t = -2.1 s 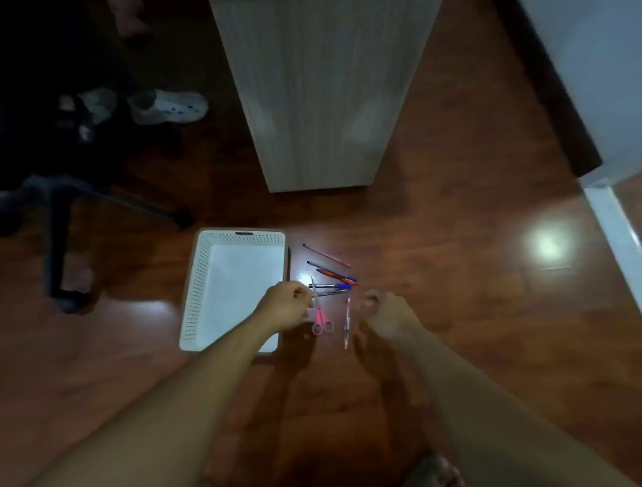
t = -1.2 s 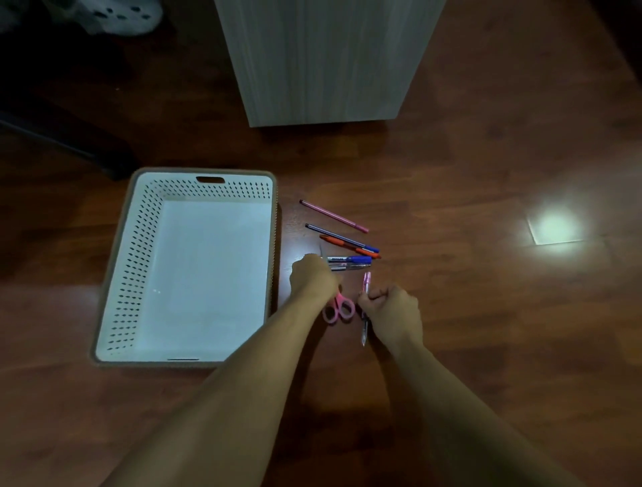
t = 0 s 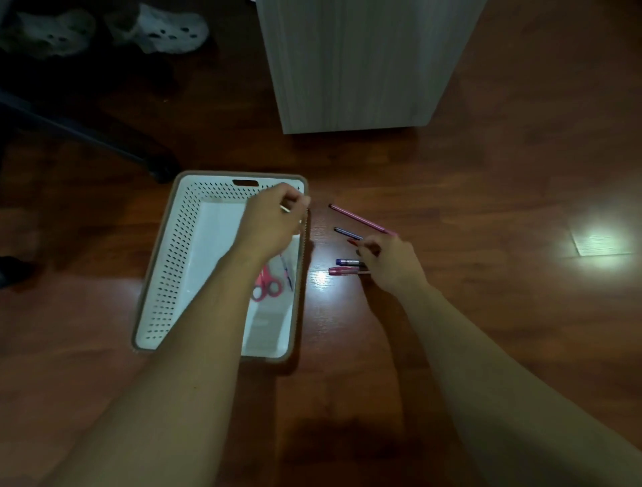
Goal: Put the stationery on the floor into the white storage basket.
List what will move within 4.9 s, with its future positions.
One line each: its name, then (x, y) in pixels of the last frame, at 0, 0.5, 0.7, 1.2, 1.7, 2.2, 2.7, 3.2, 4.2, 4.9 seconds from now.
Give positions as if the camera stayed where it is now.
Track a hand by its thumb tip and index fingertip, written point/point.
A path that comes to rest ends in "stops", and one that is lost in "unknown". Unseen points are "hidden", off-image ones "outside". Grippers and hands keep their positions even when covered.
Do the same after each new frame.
white storage basket: (225, 265) (225, 265) (225, 265) (225, 265) (225, 265) (225, 265) (225, 265) (225, 265) (225, 265) (265, 262)
clear pen with pink cap: (351, 271) (365, 298) (364, 299) (269, 236) (244, 267) stops
white marker with blue cap: (352, 262) (380, 283) (380, 274) (312, 233) (301, 260) stops
thin blue pen: (351, 234) (351, 234) (351, 234) (351, 234) (351, 234) (380, 239) (376, 252) (364, 258) (284, 239) (284, 239)
red pen: (356, 243) (356, 243) (356, 243) (356, 243) (356, 243) (356, 243) (393, 262) (396, 268) (286, 237) (286, 237)
left hand: (302, 200)/(302, 203) (351, 299)/(352, 289) (352, 299)/(349, 291) (271, 235)/(267, 239) (251, 204)/(250, 219) (357, 245)/(368, 224) (360, 247)/(362, 242) (352, 279)/(338, 265) (254, 211)/(257, 217) (196, 236)/(189, 186)
right hand: (363, 248)/(358, 248) (386, 282)/(384, 277) (386, 279)/(385, 273) (316, 221)/(318, 228) (330, 223)/(331, 229) (385, 273)/(384, 260) (401, 272)/(406, 260) (413, 273)/(422, 268) (299, 248)/(296, 229) (379, 247)/(379, 235)

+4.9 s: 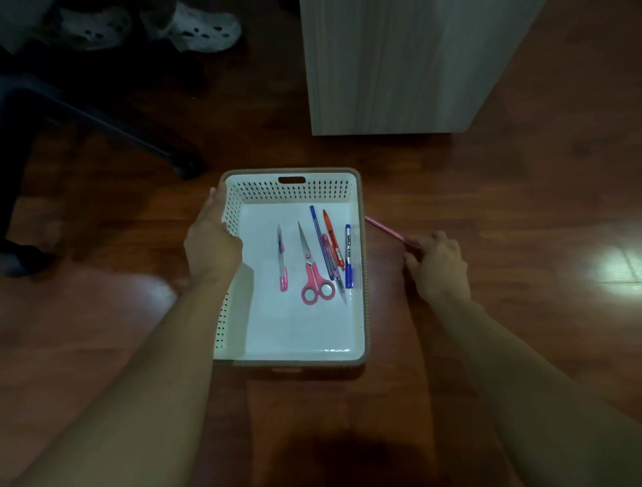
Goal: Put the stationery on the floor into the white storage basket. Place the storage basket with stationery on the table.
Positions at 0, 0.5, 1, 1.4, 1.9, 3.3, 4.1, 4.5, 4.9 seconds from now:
white storage basket: (289, 266) (307, 261) (332, 257) (352, 270) (370, 266) hidden hidden hidden hidden
thin pink pen: (392, 233) (397, 174) (406, 202) stops
left hand: (220, 233)/(217, 182) (239, 235)/(221, 175) (273, 203)/(250, 174) (276, 176)/(249, 207) (280, 214)/(304, 234) unknown
right hand: (411, 258)/(411, 245) (402, 211)/(404, 201) (397, 232)/(416, 212) (441, 255)/(456, 267) (450, 254)/(448, 246) unknown

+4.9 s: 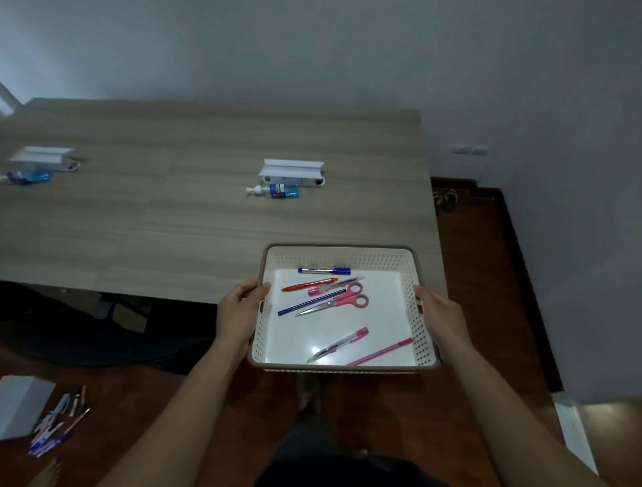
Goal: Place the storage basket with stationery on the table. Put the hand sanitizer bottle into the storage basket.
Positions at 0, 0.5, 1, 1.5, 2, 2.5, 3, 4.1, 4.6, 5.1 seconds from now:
white storage basket: (343, 308) (331, 233) (328, 208) (329, 208) (324, 200) (318, 195) (311, 186) (311, 186) (314, 192) (307, 183)
blue hand sanitizer pump bottle: (279, 191) (279, 191) (279, 191) (279, 191) (279, 191) (279, 191) (265, 191) (257, 174) stops
left hand: (268, 288)/(265, 285) (275, 213)/(277, 214) (284, 190)/(290, 188) (292, 193)/(299, 188) (291, 189)/(298, 185) (267, 182)/(272, 186) (245, 179)/(245, 178) (257, 169)/(252, 166) (269, 202)/(274, 202) (264, 191)/(269, 196)
right hand: (418, 291)/(408, 300) (382, 219)/(387, 219) (365, 198)/(376, 201) (361, 204)/(374, 208) (351, 199)/(361, 198) (343, 183)/(347, 185) (269, 178)/(273, 169) (278, 169)/(281, 165) (347, 203)/(360, 207) (341, 197)/(343, 193)

